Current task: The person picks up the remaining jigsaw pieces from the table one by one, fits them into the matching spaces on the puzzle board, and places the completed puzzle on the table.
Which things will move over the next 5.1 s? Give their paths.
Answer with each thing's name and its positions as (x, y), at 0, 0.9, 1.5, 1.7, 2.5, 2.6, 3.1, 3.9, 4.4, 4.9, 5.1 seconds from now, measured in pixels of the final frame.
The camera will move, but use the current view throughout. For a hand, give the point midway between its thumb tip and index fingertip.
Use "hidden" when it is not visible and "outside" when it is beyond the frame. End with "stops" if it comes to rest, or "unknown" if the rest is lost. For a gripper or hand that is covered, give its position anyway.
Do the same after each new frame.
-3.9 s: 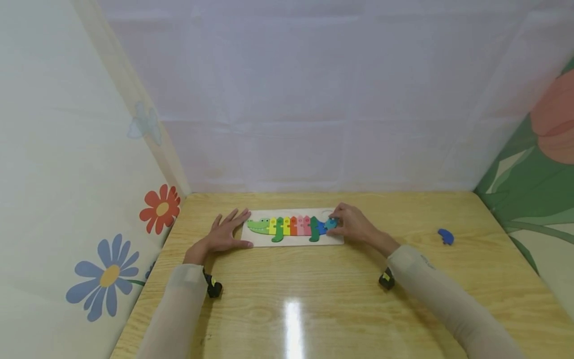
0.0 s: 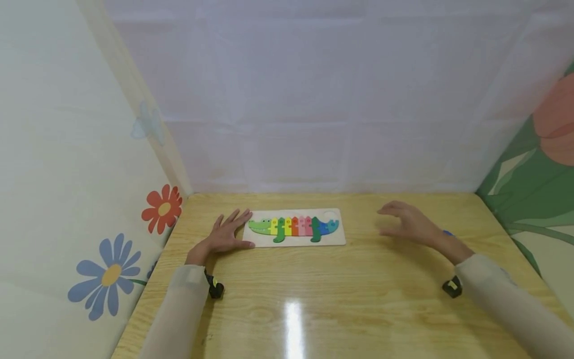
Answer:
right hand: (370, 223) (394, 222) (409, 226) (414, 227) (430, 233) (432, 235) (435, 239) stops

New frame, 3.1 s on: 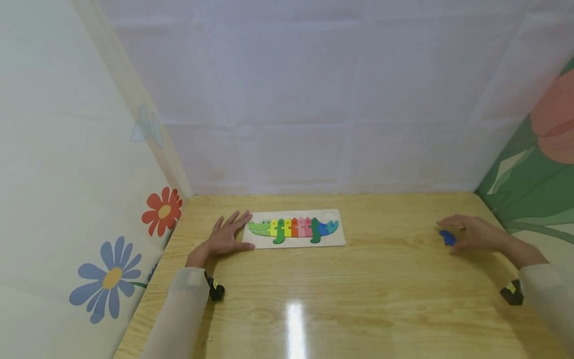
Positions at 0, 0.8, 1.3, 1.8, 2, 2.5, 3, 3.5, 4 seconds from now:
dark blue tail puzzle piece: (448, 237) (448, 238) (447, 237) (447, 237) (446, 237) (446, 237) (440, 232) (433, 227) (422, 223)
right hand: (435, 238) (434, 239) (434, 240) (435, 240) (435, 240) (432, 239) (427, 234) (420, 229) (409, 225)

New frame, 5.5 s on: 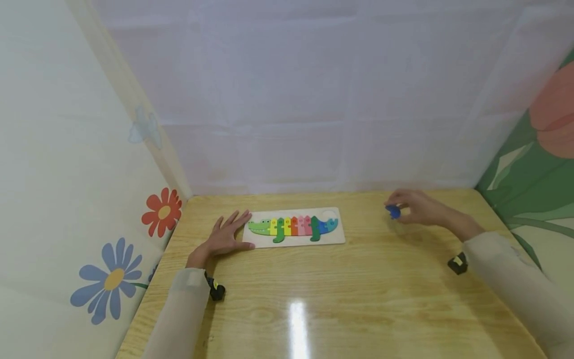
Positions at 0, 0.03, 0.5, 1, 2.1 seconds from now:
dark blue tail puzzle piece: (394, 211) (393, 210) (383, 209) (375, 209) (355, 208)
right hand: (381, 214) (380, 214) (372, 213) (364, 212) (344, 212)

